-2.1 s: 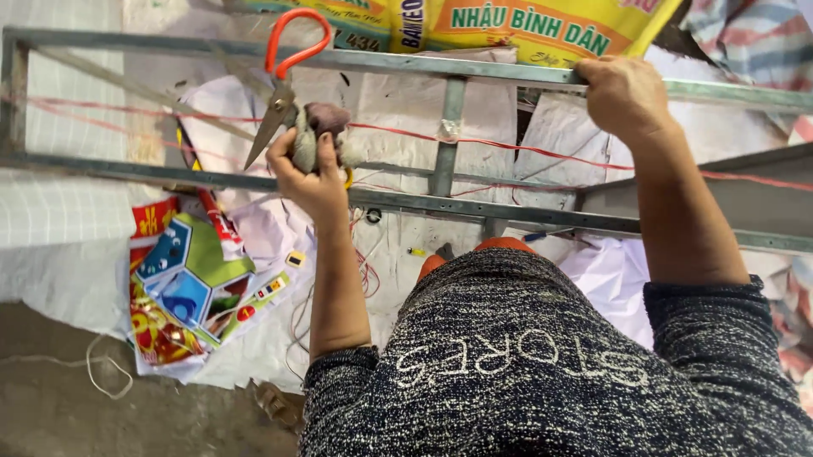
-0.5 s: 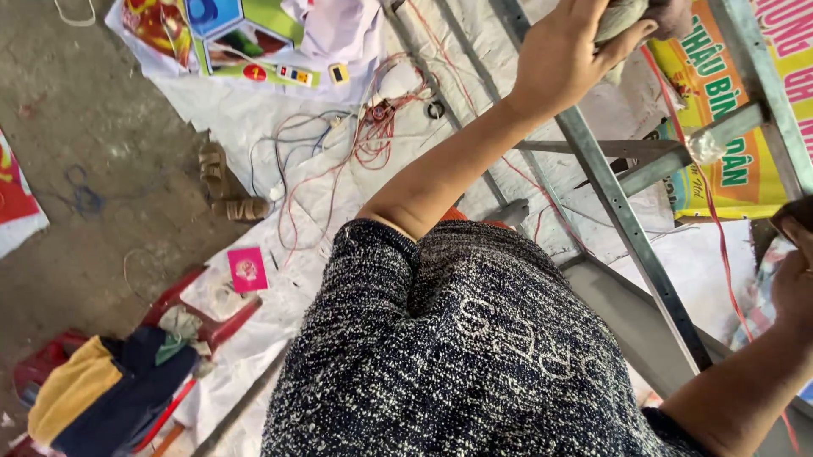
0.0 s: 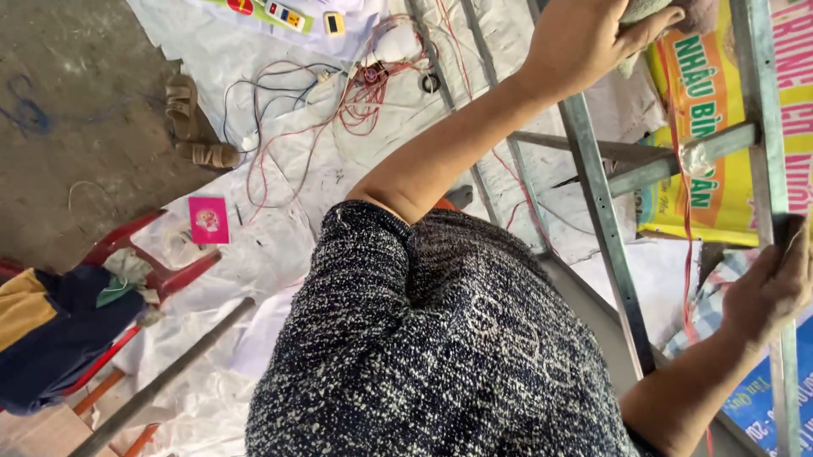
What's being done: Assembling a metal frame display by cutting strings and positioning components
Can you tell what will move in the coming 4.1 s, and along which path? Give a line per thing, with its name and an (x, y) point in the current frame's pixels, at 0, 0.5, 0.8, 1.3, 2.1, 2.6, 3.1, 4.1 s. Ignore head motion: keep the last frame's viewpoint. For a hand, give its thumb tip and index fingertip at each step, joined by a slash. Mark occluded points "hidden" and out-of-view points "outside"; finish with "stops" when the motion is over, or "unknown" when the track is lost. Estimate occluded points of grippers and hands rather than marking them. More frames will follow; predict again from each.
grey and purple rag: (676, 14) (673, 4) (692, 3) outside outside outside outside outside
dark brown sandpaper piece: (788, 231) (797, 214) (780, 114) (750, 104) (750, 35) hidden hidden hidden
right hand: (780, 249)/(806, 222) (784, 224)/outside (761, 135)/(805, 100) (731, 110)/(762, 89) (722, 27)/(747, 54) outside outside outside

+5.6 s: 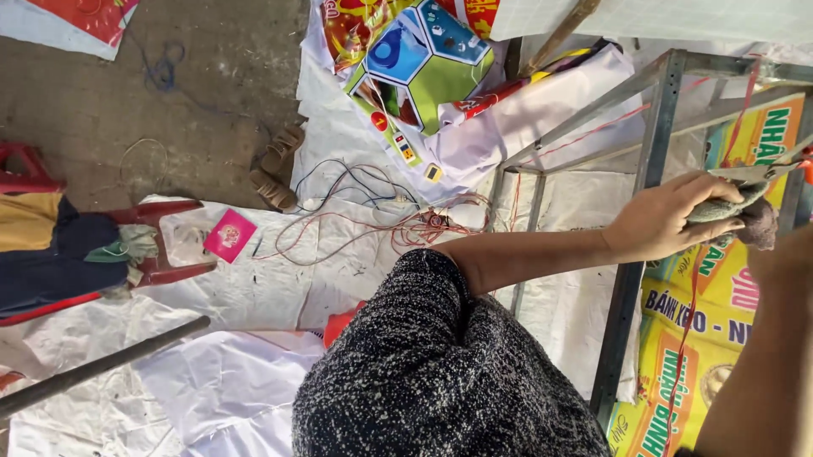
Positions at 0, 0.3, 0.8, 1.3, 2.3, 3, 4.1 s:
scissors with red and yellow handles: (775, 169) (780, 177) (781, 167) (777, 175) (779, 178) (779, 182) (719, 454)
grey and purple rag: (743, 212) (744, 217) (740, 214) (742, 220) (735, 224) (741, 228) (694, 451)
dark brown sandpaper piece: hidden (744, 365) (749, 360) (719, 455) outside (743, 417) outside
left hand: (733, 228)/(737, 200) (731, 233)/(738, 203) (725, 230)/(727, 201) (727, 229)/(725, 205) (725, 226)/(723, 204) (727, 228)/(724, 207) (702, 444)/(706, 428)
right hand: (753, 226)/(777, 227) (726, 356)/(771, 382) (716, 352)/(756, 375) (694, 438)/outside (692, 452)/outside (732, 406)/(727, 417) outside

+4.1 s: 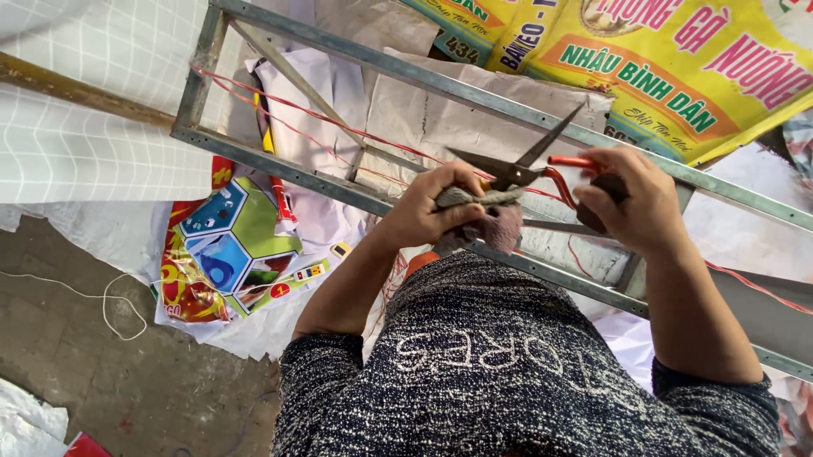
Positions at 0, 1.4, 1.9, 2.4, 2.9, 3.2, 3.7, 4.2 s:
scissors with red and yellow handles: (518, 174) outside outside outside outside outside outside (805, 92)
grey and purple rag: (489, 216) (595, 133) (590, 137) (613, 142) (602, 136) (595, 137) (571, 122) (640, 148)
dark brown sandpaper piece: (602, 201) (780, 233) (774, 228) (777, 230) (770, 227) (769, 225) (767, 223) (756, 230)
left hand: (478, 211)/(475, 194) (604, 131)/(623, 62) (601, 117)/(597, 102) (633, 130)/(643, 78) (587, 138)/(580, 115) (593, 125)/(590, 118) (560, 86)/(575, 74) (635, 149)/(650, 135)
right hand: (578, 189)/(590, 157) outside outside/(805, 194) outside outside/(806, 188) outside/(796, 184) outside/(794, 189) outside/(788, 196)

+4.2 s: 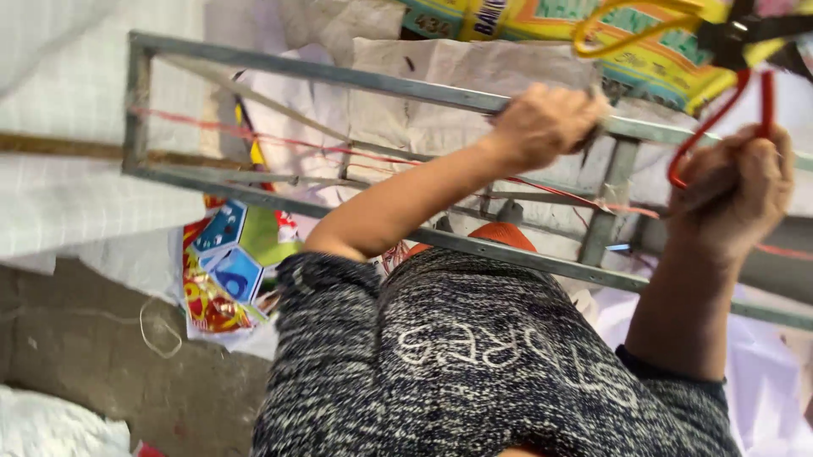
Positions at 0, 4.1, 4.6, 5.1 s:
scissors with red and yellow handles: (734, 36) (649, 96) (619, 46) (453, 229)
grey and purple rag: (587, 117) (272, 188) (315, 208) (354, 306)
dark brown sandpaper piece: (705, 190) (696, 164) (640, 170) (556, 284)
left hand: (582, 119)/(596, 102) (276, 186)/(247, 183) (317, 214)/(302, 197) (349, 300)/(344, 290)
right hand: (760, 146)/(735, 149) (711, 132)/(701, 139) (674, 136)/(685, 119) (542, 255)/(537, 249)

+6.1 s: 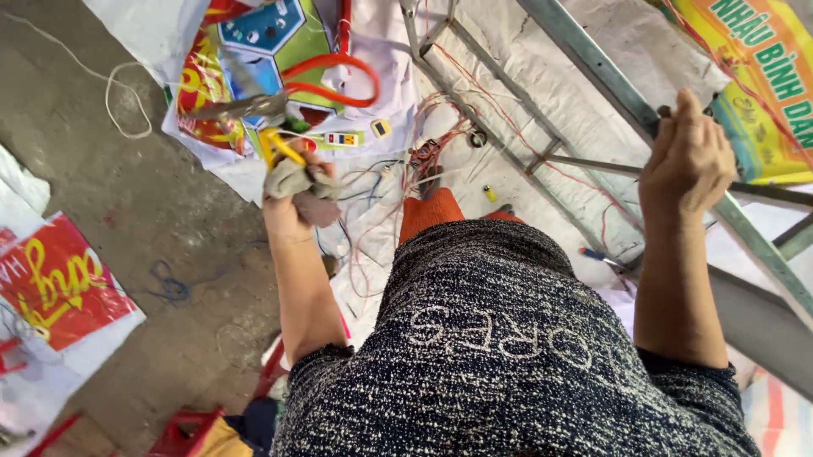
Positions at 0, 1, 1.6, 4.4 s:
scissors with red and yellow handles: (267, 107) outside outside (769, 146)
grey and purple rag: (307, 190) outside (460, 21) (801, 175)
dark brown sandpaper piece: (666, 117) (783, 363) (807, 266) outside
left hand: (296, 175)/(301, 151) outside (456, 14)/outside (807, 163)/(801, 138)
right hand: (671, 114)/(685, 90) (791, 381)/(795, 382) outside outside

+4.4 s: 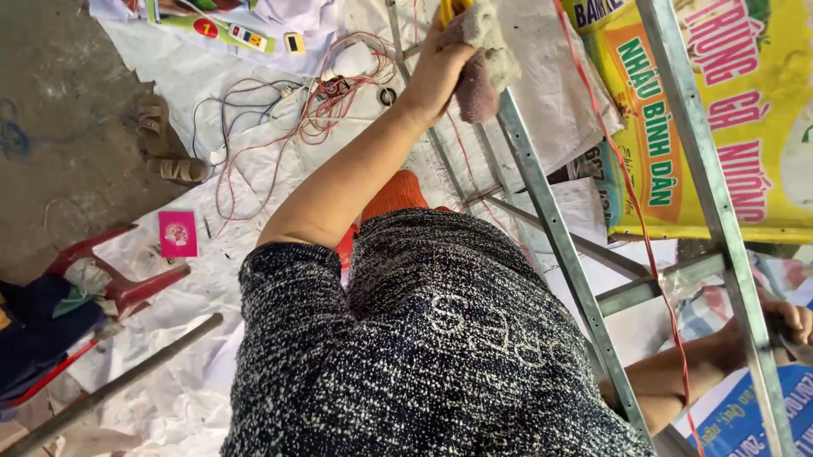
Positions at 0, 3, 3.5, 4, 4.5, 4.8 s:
scissors with red and yellow handles: (451, 8) (142, 190) (141, 193) (146, 193) (148, 132) (113, 82)
grey and purple rag: (483, 61) (187, 237) (190, 241) (195, 240) (192, 190) (153, 144)
dark brown sandpaper piece: (788, 336) (485, 49) (469, 42) (451, 34) hidden hidden
left hand: (483, 42)/(483, 14) (182, 232)/(170, 213) (184, 234)/(170, 216) (190, 232)/(175, 215) (186, 181)/(175, 163) (148, 130)/(142, 117)
right hand: outside (479, 51)/(491, 58) unknown

